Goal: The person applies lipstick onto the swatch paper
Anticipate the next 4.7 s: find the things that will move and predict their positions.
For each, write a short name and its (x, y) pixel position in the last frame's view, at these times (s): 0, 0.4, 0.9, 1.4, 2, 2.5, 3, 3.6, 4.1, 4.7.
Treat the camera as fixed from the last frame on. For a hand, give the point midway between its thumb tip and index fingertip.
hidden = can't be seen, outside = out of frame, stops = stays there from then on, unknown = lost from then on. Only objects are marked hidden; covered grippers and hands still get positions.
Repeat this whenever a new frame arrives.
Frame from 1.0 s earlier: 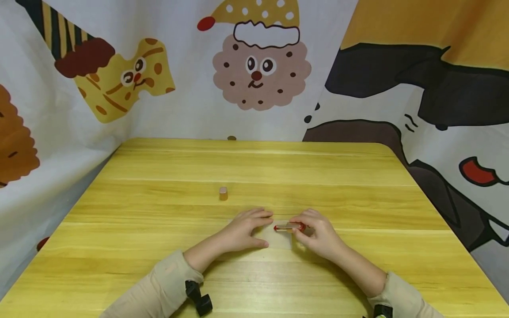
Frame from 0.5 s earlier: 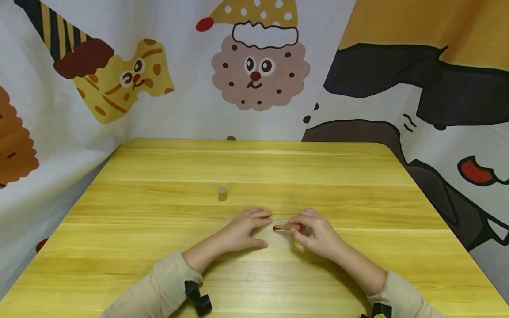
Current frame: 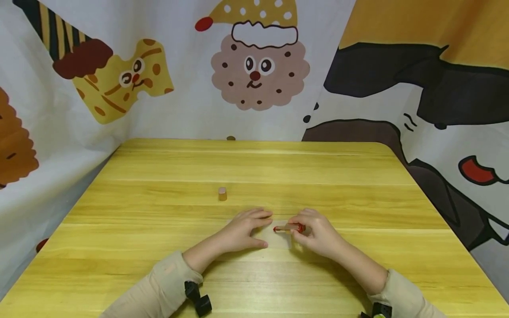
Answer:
red lipstick in rose-gold tube: (289, 228) (293, 233) (295, 235) (297, 232) (302, 230) (314, 226) (324, 224) (333, 224) stops
right hand: (291, 230) (295, 236) (297, 238) (300, 234) (306, 231) (319, 226) (329, 224) (338, 224) (339, 226) (335, 225)

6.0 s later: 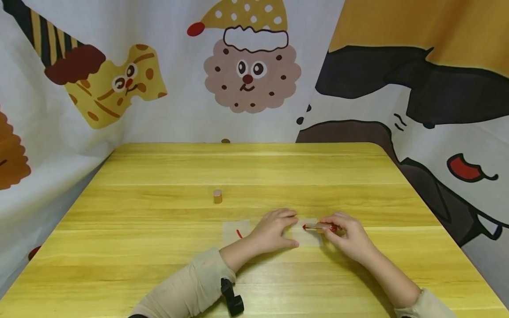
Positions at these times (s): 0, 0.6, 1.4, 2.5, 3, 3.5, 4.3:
red lipstick in rose-gold tube: (321, 228) (324, 231) (326, 233) (329, 220) (325, 212) (314, 198) (292, 182)
right hand: (323, 228) (326, 232) (329, 234) (335, 222) (331, 212) (320, 199) (297, 183)

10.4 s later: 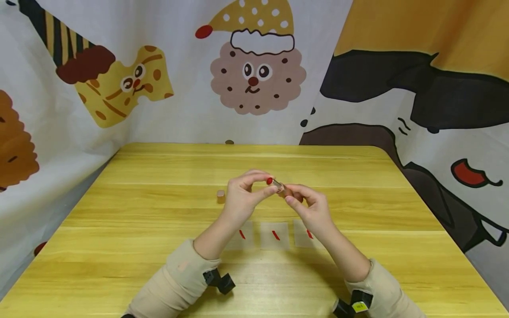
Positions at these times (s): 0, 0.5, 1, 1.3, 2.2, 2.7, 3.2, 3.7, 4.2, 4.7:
left hand: (277, 184) (277, 183) (277, 183) (277, 183) (279, 185) (279, 186) (279, 184) (279, 184) (277, 182) (255, 167)

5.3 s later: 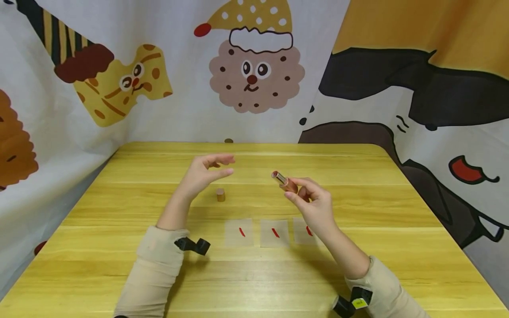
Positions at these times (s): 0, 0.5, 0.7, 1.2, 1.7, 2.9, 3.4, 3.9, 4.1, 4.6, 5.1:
rose-gold lipstick cap: (220, 194) (220, 194) (220, 194) (220, 194) (221, 195) (221, 191) (223, 181) (228, 172) (230, 169) (236, 165) (245, 170)
left hand: (235, 164) (230, 171) (229, 174) (225, 183) (225, 190) (224, 189) (225, 179) (229, 170) (230, 166) (235, 164) (242, 168)

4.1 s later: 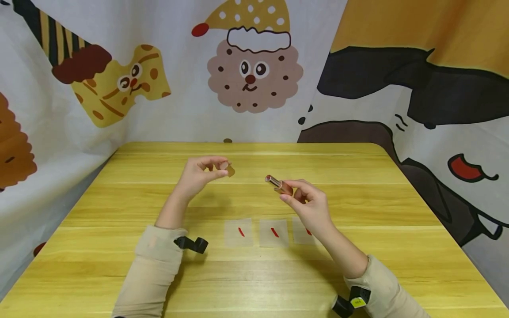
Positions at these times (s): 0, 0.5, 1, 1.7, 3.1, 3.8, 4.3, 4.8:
red lipstick in rose-gold tube: (280, 185) (278, 185) (278, 186) (276, 187) (279, 193) stops
rose-gold lipstick cap: (227, 169) (233, 165) (241, 169) (250, 176) (261, 183) (265, 187) (269, 189) (270, 189)
left hand: (228, 166) (233, 163) (240, 168) (250, 174) (259, 180) (264, 184) stops

